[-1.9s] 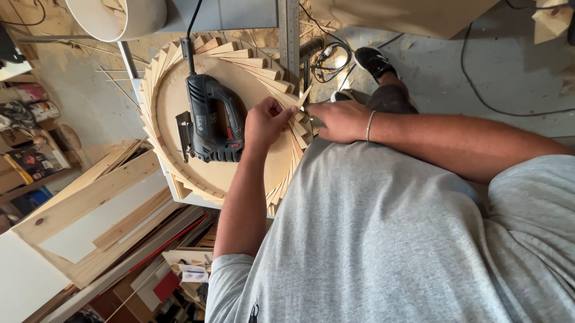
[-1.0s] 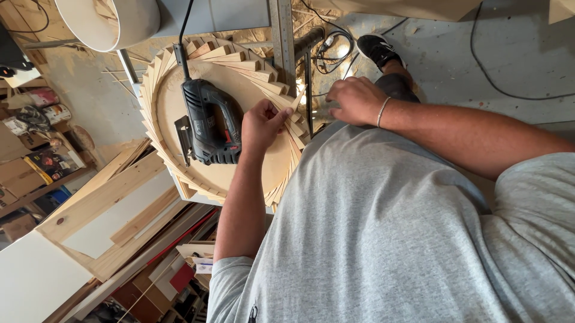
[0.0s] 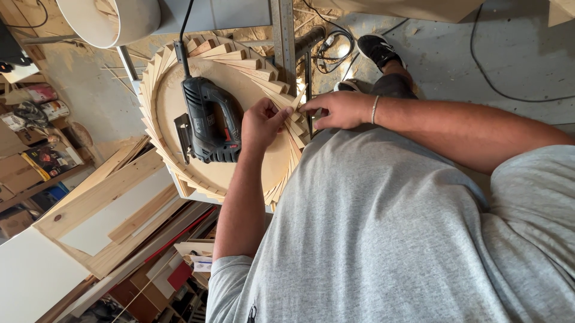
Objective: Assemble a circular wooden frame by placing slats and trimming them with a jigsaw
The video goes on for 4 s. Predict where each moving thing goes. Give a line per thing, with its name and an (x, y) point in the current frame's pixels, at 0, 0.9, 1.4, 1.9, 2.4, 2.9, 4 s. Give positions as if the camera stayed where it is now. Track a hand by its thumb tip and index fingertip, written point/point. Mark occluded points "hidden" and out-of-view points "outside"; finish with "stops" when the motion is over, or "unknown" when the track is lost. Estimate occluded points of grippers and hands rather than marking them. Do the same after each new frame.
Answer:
thin tapered wooden slat: (299, 98) (301, 97) (296, 102) (294, 101) (303, 97) (303, 98) (306, 109)
left hand: (291, 109)/(279, 116) (293, 109)/(281, 115) (289, 110)/(276, 116) (285, 114)/(273, 118) (292, 113)/(279, 114) (293, 116)/(281, 118) (298, 121)/(286, 131)
right hand: (314, 125)/(303, 109) (319, 127)/(313, 122) (325, 121)/(322, 111) (402, 85)/(407, 76) (401, 51)/(405, 45) (321, 98)/(310, 94) (359, 95)/(354, 95)

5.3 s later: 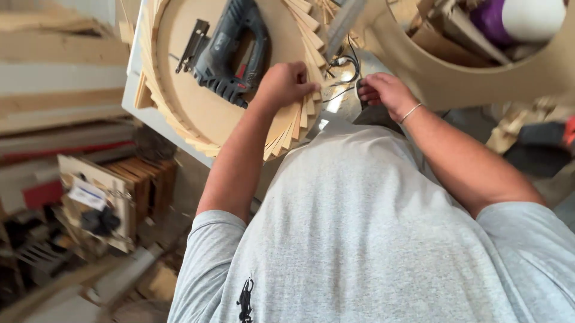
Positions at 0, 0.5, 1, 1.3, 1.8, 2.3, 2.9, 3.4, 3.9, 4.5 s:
thin tapered wooden slat: (331, 83) (338, 83) (337, 83) (336, 80) (340, 79) (339, 78) (340, 61) stops
left hand: (316, 90)/(301, 86) (321, 91)/(302, 87) (323, 89)/(306, 87) (328, 88)/(312, 84) (329, 84)/(313, 82) (330, 74)/(315, 78) (332, 65)/(317, 77) (332, 65)/(313, 77) stops
right hand: (366, 79)/(361, 85) (341, 67)/(331, 80) (344, 80)/(346, 86) (344, 82)/(345, 83) (346, 73)/(345, 75) (349, 77)/(347, 78) (345, 57)/(345, 59) (352, 46)/(345, 52) (355, 75)/(337, 72) (353, 73)/(337, 69)

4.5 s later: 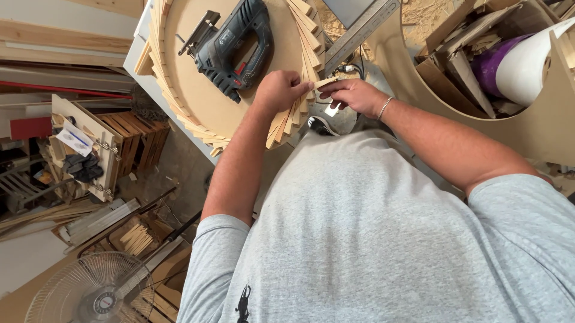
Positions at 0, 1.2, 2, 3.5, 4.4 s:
left hand: (311, 86)/(294, 92) (315, 86)/(290, 95) (309, 83)/(295, 92) (313, 80)/(305, 81) (307, 84)/(296, 85)
right hand: (332, 96)/(319, 89) (343, 113)/(352, 113) outside outside (325, 87)/(320, 85)

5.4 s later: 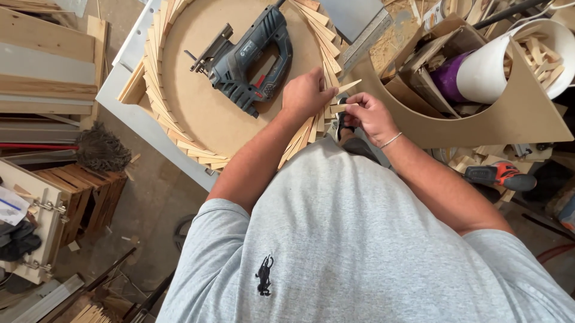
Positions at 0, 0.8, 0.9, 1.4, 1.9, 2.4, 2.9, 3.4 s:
left hand: (336, 93)/(319, 90) (337, 93)/(323, 82) (337, 92)/(329, 80) (333, 92)/(335, 91) (336, 107)/(333, 95) (335, 109)/(334, 95) stops
right hand: (347, 108)/(348, 102) (339, 108)/(341, 105) (338, 108)/(340, 105) (340, 108)/(343, 105) (339, 108)/(342, 104) (339, 109)/(345, 99) (359, 98)/(364, 88) (353, 31)/(353, 23)

